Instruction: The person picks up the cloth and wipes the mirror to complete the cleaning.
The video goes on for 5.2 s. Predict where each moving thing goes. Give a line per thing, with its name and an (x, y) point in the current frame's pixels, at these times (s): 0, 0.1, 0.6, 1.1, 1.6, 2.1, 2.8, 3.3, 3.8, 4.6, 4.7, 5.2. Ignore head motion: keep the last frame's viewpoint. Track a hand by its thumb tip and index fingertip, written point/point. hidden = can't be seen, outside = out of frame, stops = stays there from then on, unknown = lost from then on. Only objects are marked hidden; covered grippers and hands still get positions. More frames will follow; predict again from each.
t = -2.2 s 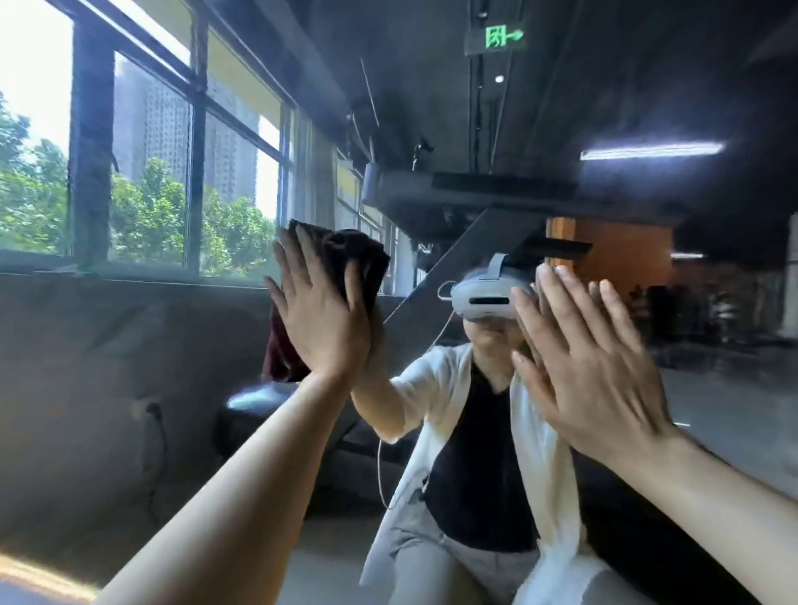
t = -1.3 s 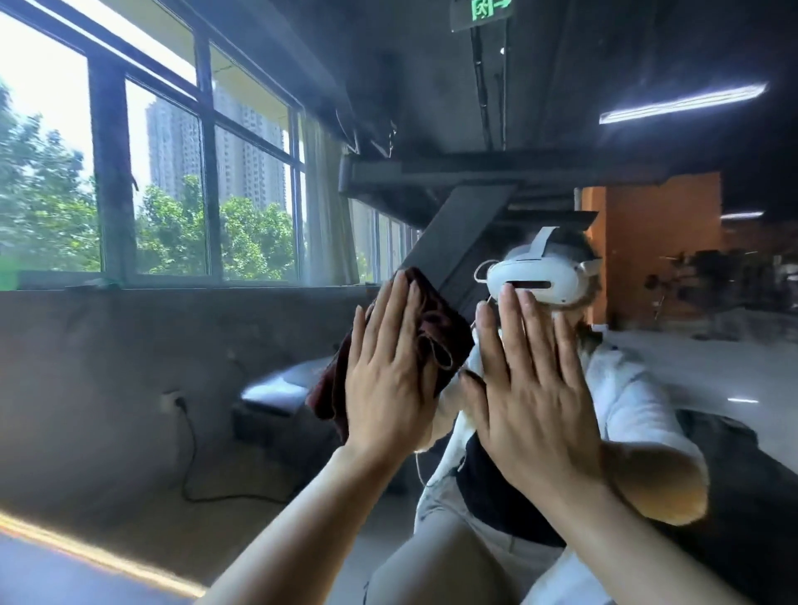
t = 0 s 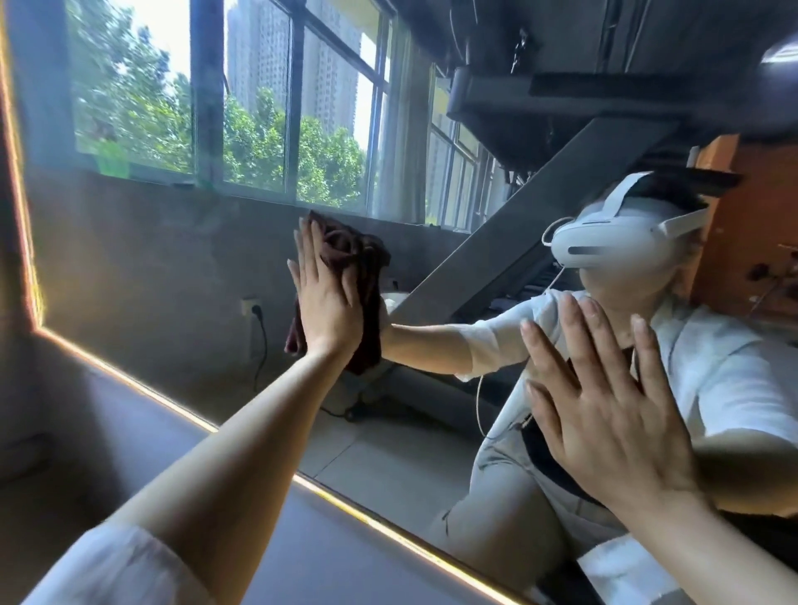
dark maroon cloth: (339, 287) (362, 295) (382, 257) (558, 292) (749, 98) outside outside outside outside outside outside outside
left hand: (343, 259)/(309, 223) (367, 272)/(330, 235) (391, 225)/(349, 184) (582, 267)/(521, 207) outside outside outside outside outside outside outside outside
right hand: (537, 373)/(540, 312) (535, 372)/(541, 310) (529, 375)/(537, 312) outside outside outside outside outside outside outside outside outside

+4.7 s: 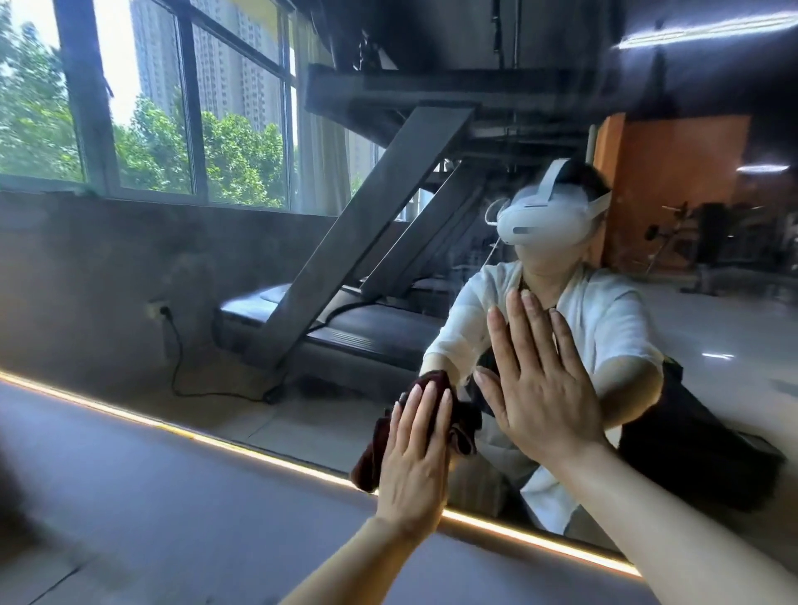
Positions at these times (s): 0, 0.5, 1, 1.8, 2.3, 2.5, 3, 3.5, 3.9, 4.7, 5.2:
dark maroon cloth: (415, 433) (457, 270) (448, 491) (480, 467) (504, 410) (501, 198) (518, 383) (556, 152) (567, 381) (629, 315) (615, 539)
left hand: (449, 441)/(444, 387) (489, 261)/(485, 212) (473, 505)/(472, 455) (508, 468)/(508, 417) (543, 408)/(544, 353) (545, 159)/(532, 100) (557, 389)/(561, 329) (596, 124)/(582, 53) (596, 391)/(605, 328) (664, 300)/(665, 242) (637, 544)/(665, 494)
right hand: (481, 360)/(500, 299) (532, 269)/(569, 204) (506, 387)/(529, 331) (589, 391)/(599, 331) (617, 372)/(635, 308) (618, 205)/(652, 122) (598, 261)/(635, 189) (710, 221)/(748, 137) (645, 385)/(668, 320) (711, 434)/(747, 373) (691, 493)/(724, 436)

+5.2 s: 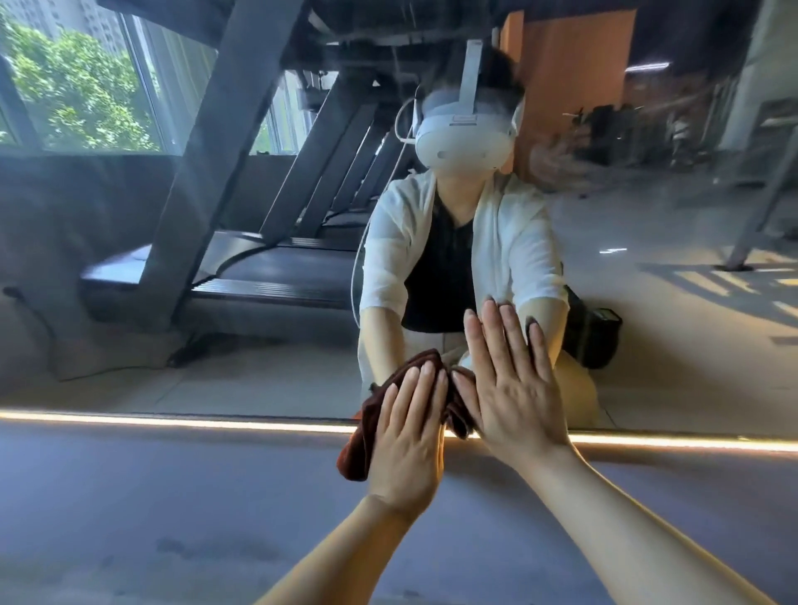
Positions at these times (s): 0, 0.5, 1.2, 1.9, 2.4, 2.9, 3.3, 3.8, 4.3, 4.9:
dark maroon cloth: (403, 414) (292, 26) (236, 40) outside outside (527, 126) (520, 302) (491, 353) (445, 36) (455, 283)
left hand: (429, 414)/(437, 366) outside outside outside outside (581, 86)/(582, 0) (546, 279)/(560, 212) (517, 327)/(521, 271) outside (485, 247)/(462, 190)
right hand: (458, 361)/(476, 305) (465, 97)/outside outside outside outside (606, 131)/(645, 35) (563, 300)/(572, 217) (564, 316)/(564, 243) (524, 97)/outside (524, 224)/(535, 134)

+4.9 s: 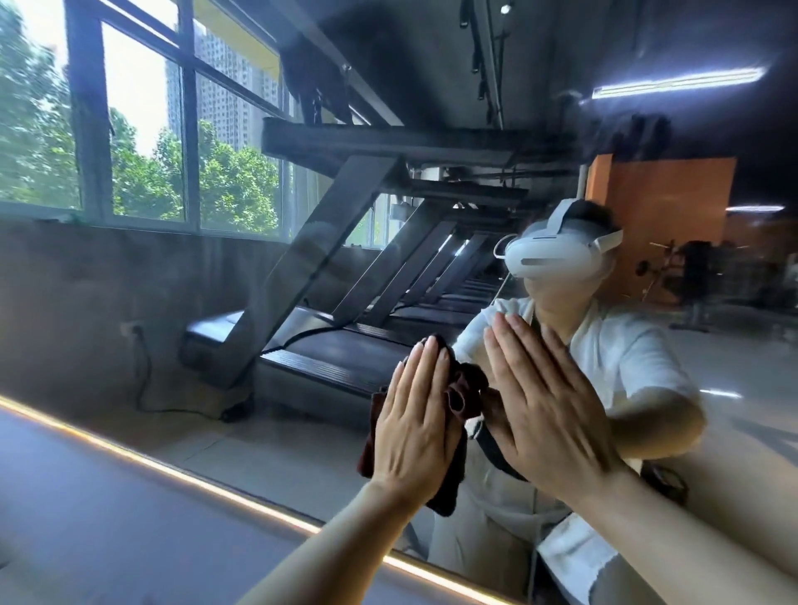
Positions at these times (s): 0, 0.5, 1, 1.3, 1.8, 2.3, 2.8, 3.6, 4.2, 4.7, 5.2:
dark maroon cloth: (421, 422) (398, 282) (352, 318) (347, 300) (527, 281) (565, 483) (542, 584) (693, 406) outside (764, 523) outside
left hand: (454, 396)/(439, 347) (411, 239)/(380, 199) (359, 283)/(334, 242) (343, 260)/(304, 230) (578, 241)/(572, 183) (605, 467)/(605, 412) (547, 574)/(557, 516) (759, 372)/(689, 307) outside/(715, 594) outside/(779, 429) outside
right hand: (484, 385)/(496, 317) (518, 292)/(554, 224) (505, 333)/(542, 264) (472, 380)/(492, 310) (579, 458)/(569, 401) (643, 595)/(636, 527) outside/(679, 579) outside outside outside outside

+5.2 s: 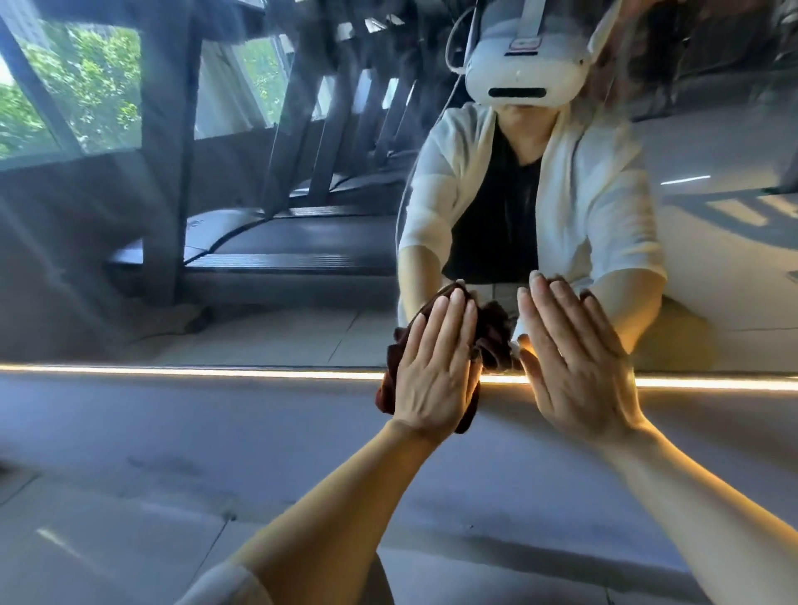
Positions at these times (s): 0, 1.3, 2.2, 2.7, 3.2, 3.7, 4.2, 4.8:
dark maroon cloth: (441, 353) (156, 42) outside outside outside (494, 129) (497, 293) (392, 19)
left hand: (465, 342)/(467, 296) outside outside outside outside (535, 84)/outside (525, 270)/(516, 208) outside
right hand: (527, 340)/(533, 283) (365, 10)/outside outside outside outside (578, 144)/(617, 27) (569, 219)/(589, 124) (517, 18)/outside

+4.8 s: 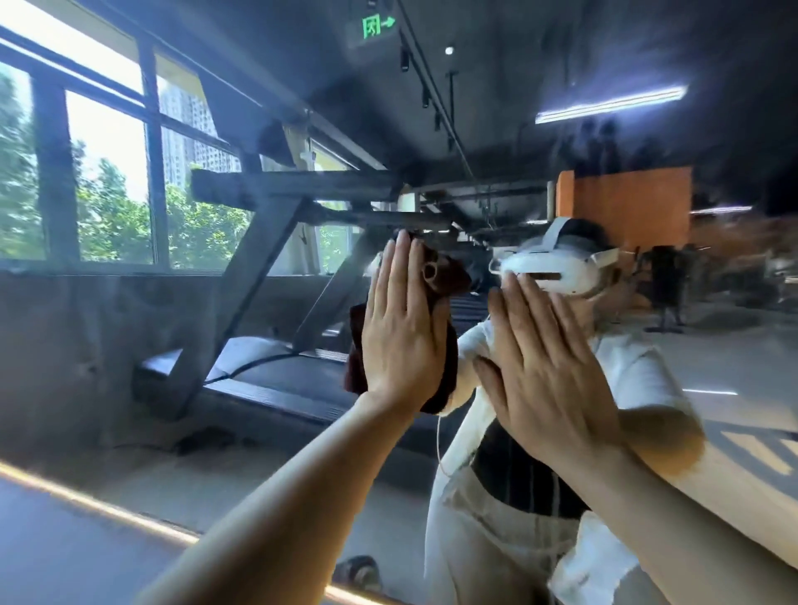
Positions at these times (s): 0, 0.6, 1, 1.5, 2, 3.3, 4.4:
dark maroon cloth: (405, 327) (417, 256) (518, 386) outside (416, 597) (471, 604) (421, 364)
left hand: (434, 291)/(407, 248) (430, 205)/(391, 172) (557, 360)/(546, 297) outside/(565, 563) (429, 581)/(388, 538) (465, 586)/(440, 528) (441, 326)/(414, 275)
right hand: (484, 346)/(508, 281) (590, 293)/(638, 220) (573, 419)/(591, 356) outside/(600, 550) outside/(610, 568) outside/(638, 586) (593, 368)/(613, 297)

